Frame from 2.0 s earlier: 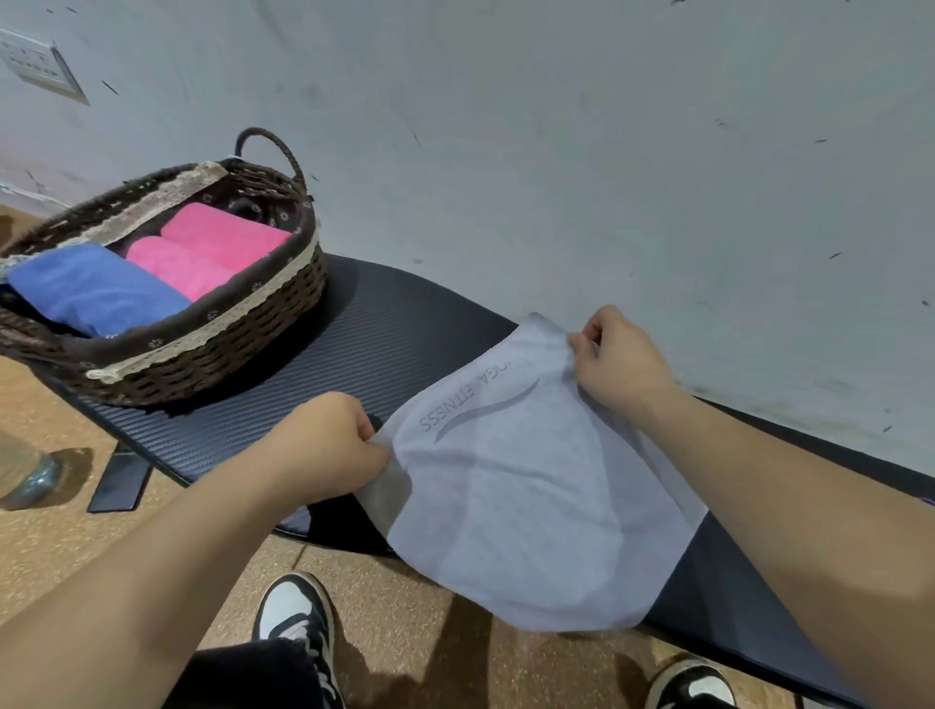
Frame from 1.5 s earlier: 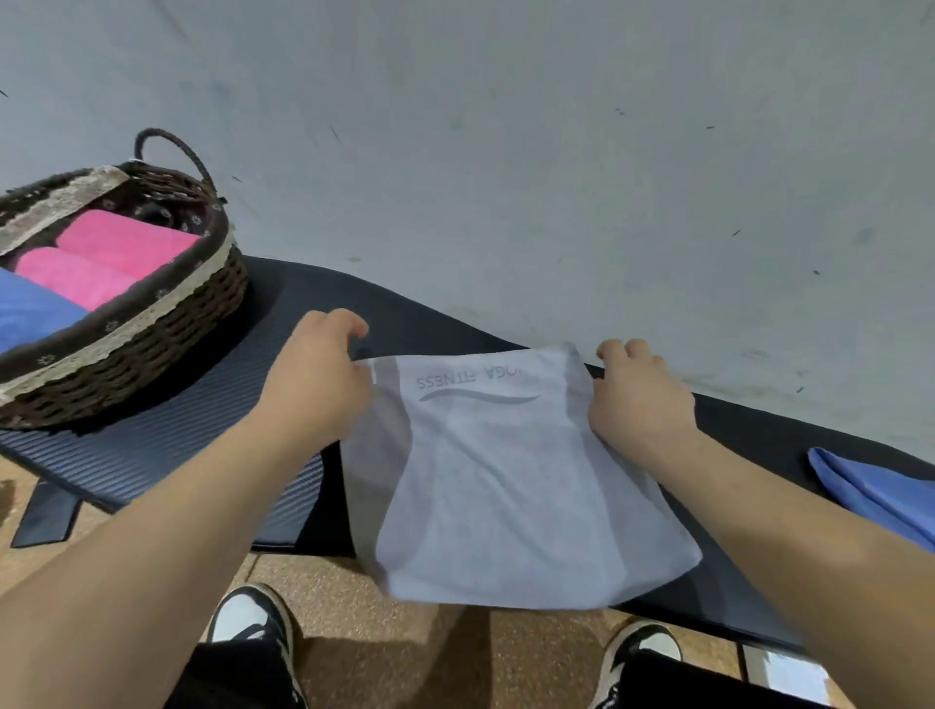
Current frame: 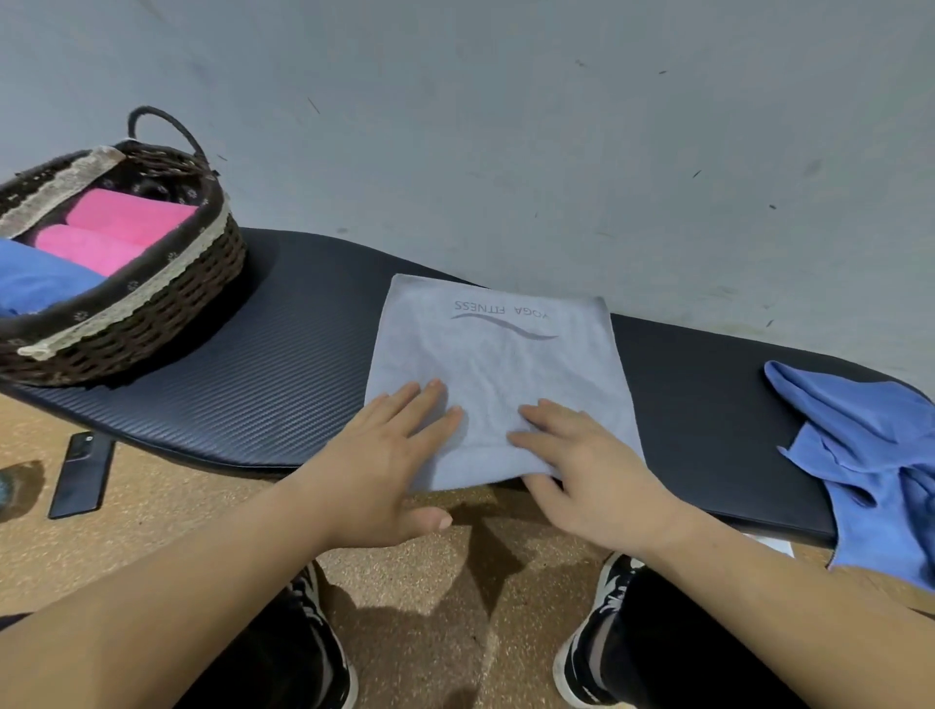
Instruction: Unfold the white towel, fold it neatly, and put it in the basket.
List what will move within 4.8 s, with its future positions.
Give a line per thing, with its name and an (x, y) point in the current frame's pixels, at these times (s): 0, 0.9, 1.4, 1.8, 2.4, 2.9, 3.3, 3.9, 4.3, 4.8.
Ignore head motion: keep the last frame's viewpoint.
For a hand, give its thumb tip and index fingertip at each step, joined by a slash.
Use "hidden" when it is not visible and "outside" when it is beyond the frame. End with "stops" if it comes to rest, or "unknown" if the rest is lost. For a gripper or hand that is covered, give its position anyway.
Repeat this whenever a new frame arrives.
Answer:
white towel: (500, 383) (502, 386) (494, 399) (486, 385) (488, 383) (472, 381) (472, 391) (531, 404) (546, 406) (540, 394)
left hand: (451, 513)/(459, 406) (398, 427)/(391, 445) (399, 353)/(356, 382) (385, 328)/(385, 339) (399, 318)/(385, 278) (430, 342)/(413, 302) (395, 363)/(383, 358) (549, 315)/(520, 322) (539, 347)/(545, 346) (540, 404)/(521, 357)
right hand: (531, 469)/(510, 434) (596, 458)/(619, 476) (602, 373)/(610, 392) (582, 336)/(587, 354) (587, 334)/(597, 315) (507, 414)/(518, 334) (510, 414)/(516, 341) (578, 349)/(574, 388) (571, 372)/(577, 389) (565, 367)/(587, 333)

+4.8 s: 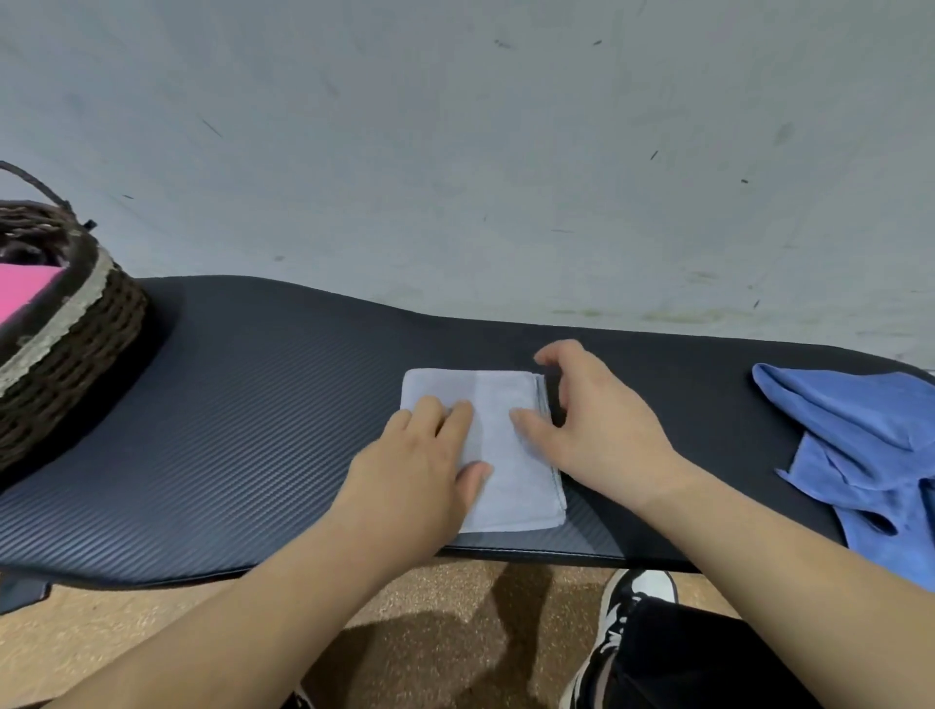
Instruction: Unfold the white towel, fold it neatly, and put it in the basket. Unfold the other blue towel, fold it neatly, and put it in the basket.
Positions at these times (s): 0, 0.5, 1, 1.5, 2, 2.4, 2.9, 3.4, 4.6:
white towel: (489, 446) (473, 448) (529, 437) (494, 450) (326, 420) outside outside (25, 289) hidden
blue towel: (869, 446) (869, 446) (869, 446) (869, 446) (869, 446) hidden hidden hidden outside
left hand: (489, 461)/(466, 401) (464, 404)/(438, 389) (521, 432)/(528, 419) (514, 427)/(482, 404) (313, 408)/(305, 390) outside outside outside (730, 455)/(742, 442)
right hand: (515, 412)/(538, 366) (478, 500)/(493, 382) (549, 419)/(546, 418) (517, 395)/(508, 437) (297, 450)/(346, 449) (0, 333)/(51, 396) outside outside (834, 397)/(856, 390)

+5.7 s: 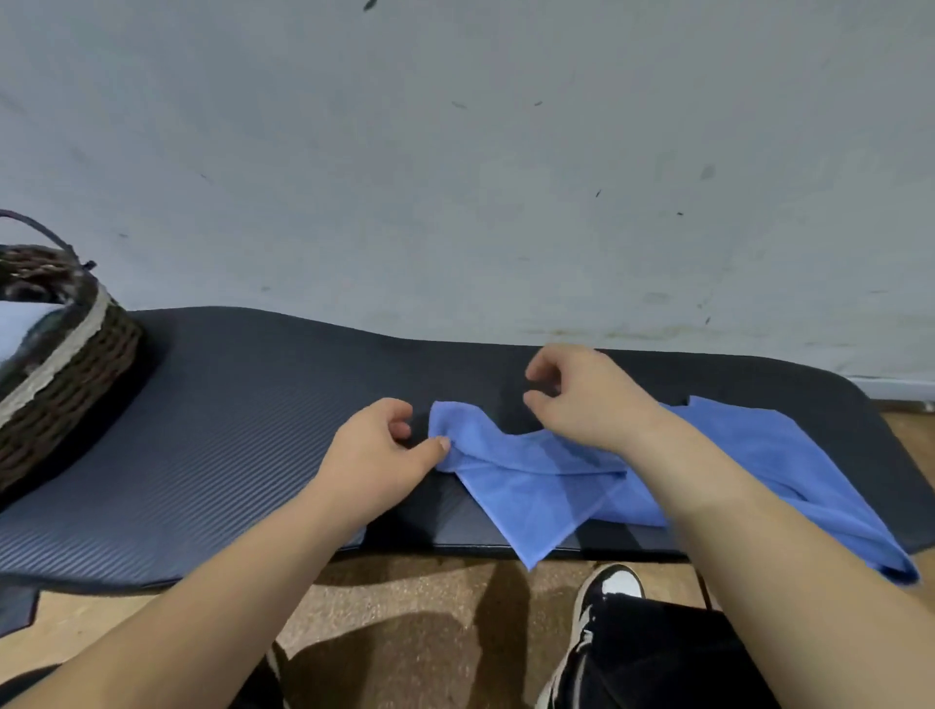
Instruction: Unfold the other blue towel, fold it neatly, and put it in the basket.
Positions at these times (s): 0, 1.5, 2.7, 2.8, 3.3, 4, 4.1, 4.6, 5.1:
blue towel: (643, 475) (444, 455) (326, 437) (323, 439) (365, 430) (326, 453) (321, 452) (347, 432) (420, 445)
left hand: (449, 440)/(417, 416) (327, 416)/(321, 437) (309, 424)/(286, 361) (305, 413)/(283, 359) (470, 412)/(475, 395) (396, 425)/(390, 425) (385, 420)/(380, 423) (432, 415)/(416, 379) (440, 386)/(424, 366)
right hand: (534, 395)/(530, 379) (459, 391)/(474, 415) (353, 447)/(378, 375) (369, 430)/(380, 372) (519, 404)/(546, 403) (430, 420)/(448, 419) (412, 416)/(439, 416) (533, 374)/(533, 351) (573, 384)/(585, 366)

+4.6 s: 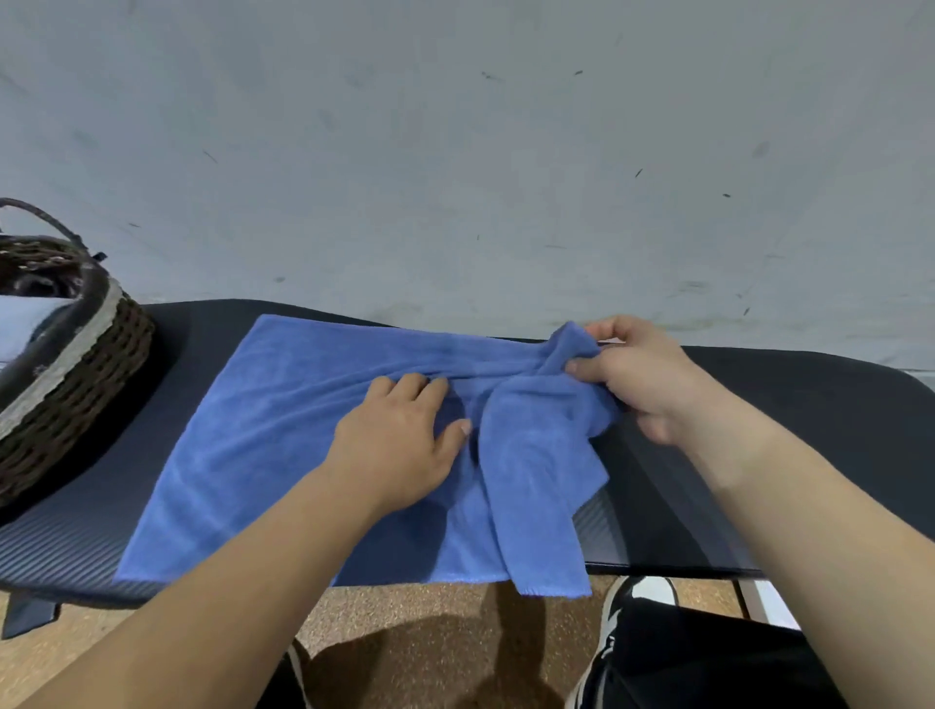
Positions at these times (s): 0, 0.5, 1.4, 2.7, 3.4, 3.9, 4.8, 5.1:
blue towel: (380, 446) (438, 463) (429, 450) (489, 468) (504, 471) (507, 470) (567, 461) (553, 462)
left hand: (463, 419)/(444, 378) (471, 386)/(452, 363) (524, 448)/(495, 378) (691, 526)/(655, 438) (805, 594)/(785, 538) (807, 536)/(808, 547) outside (848, 460)/(746, 501)
right hand: (574, 374)/(574, 349) (617, 385)/(628, 364) (612, 486)/(638, 395) (755, 504)/(764, 491) (765, 450)/(785, 448) (737, 391)/(781, 411) (911, 348)/(888, 351) (788, 280)/(813, 338)

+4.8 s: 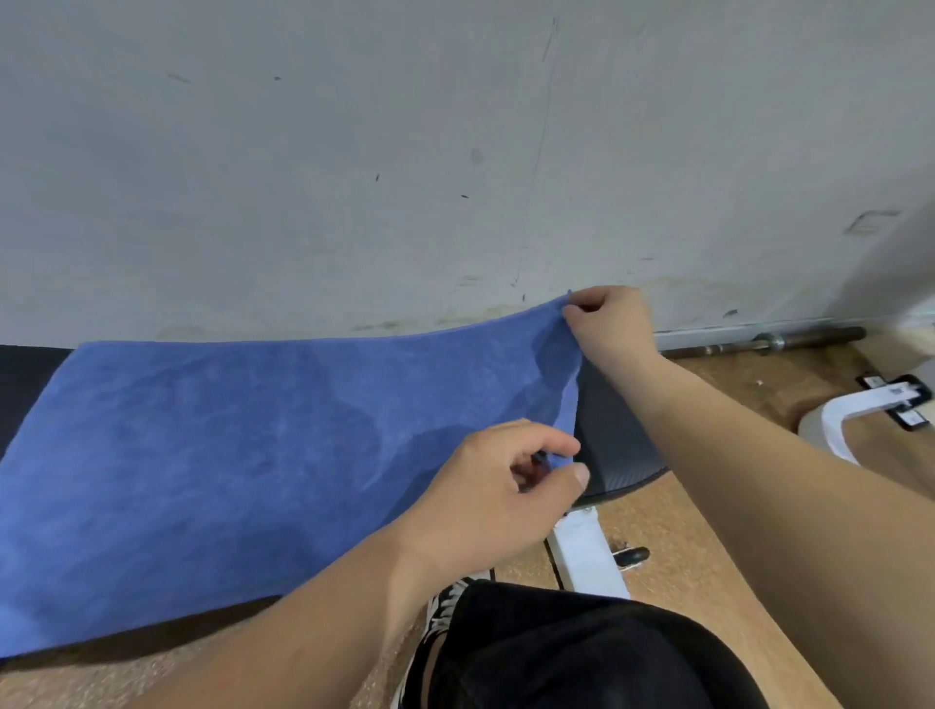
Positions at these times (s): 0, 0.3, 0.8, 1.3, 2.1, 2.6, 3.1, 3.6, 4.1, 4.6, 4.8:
blue towel: (278, 460) (231, 464) (166, 496) (182, 494) (165, 501) (162, 502) (157, 494) (156, 502) (164, 486) (180, 495) (207, 486)
left hand: (575, 465)/(582, 464) (436, 408)/(403, 462) (22, 533)/(8, 519) (126, 539)/(39, 571) outside outside outside outside outside outside outside
right hand: (576, 311)/(566, 316) (451, 263)/(481, 311) (67, 336)/(105, 361) (157, 371)/(144, 364) (86, 378)/(97, 397) (90, 352)/(119, 353) (83, 331)/(88, 333) (54, 343)/(88, 336) (118, 330)/(142, 328) (242, 398)/(255, 406) (266, 359)/(286, 378)

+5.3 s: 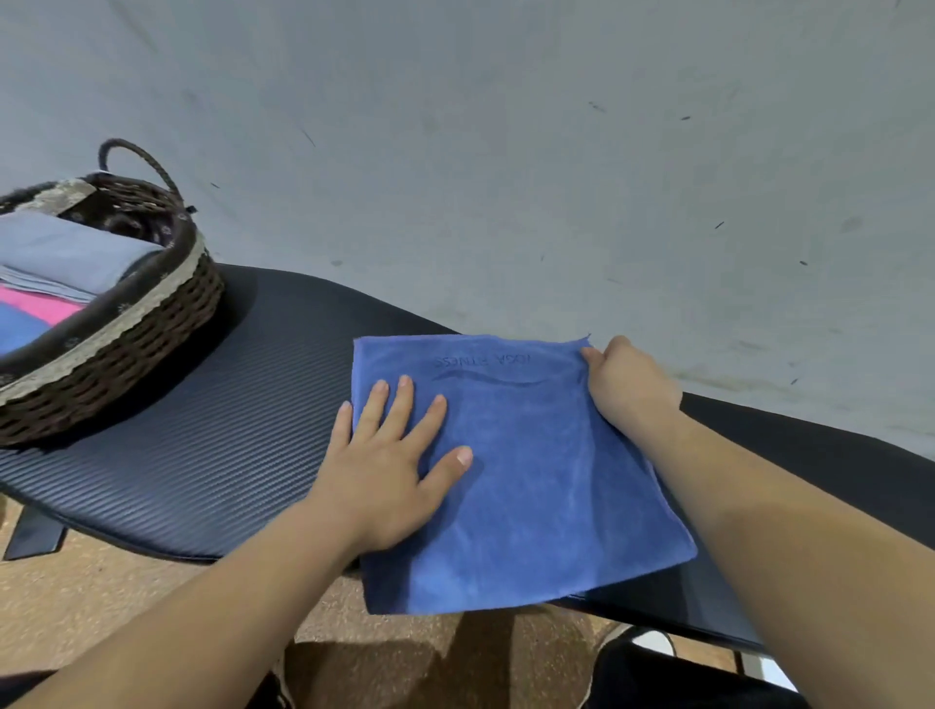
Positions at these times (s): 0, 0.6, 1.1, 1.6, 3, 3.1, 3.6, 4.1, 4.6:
blue towel: (511, 471) (506, 467) (502, 488) (507, 476) (508, 481) (507, 470) (521, 480) (511, 483) (506, 457)
left hand: (466, 452)/(439, 391) (505, 571)/(477, 475) (429, 595)/(450, 504) (458, 641)/(451, 534) (472, 634)/(444, 527) (460, 595)/(448, 504) (415, 488)/(368, 516) (382, 420)/(357, 456) (383, 388)/(361, 409)
right hand: (596, 345)/(613, 368) (541, 427)/(565, 370) (505, 506)/(539, 434) (500, 570)/(492, 514) (599, 517)/(654, 565) (598, 498)/(647, 547) (593, 493)/(648, 527) (652, 447)/(639, 457) (624, 394)/(628, 416)

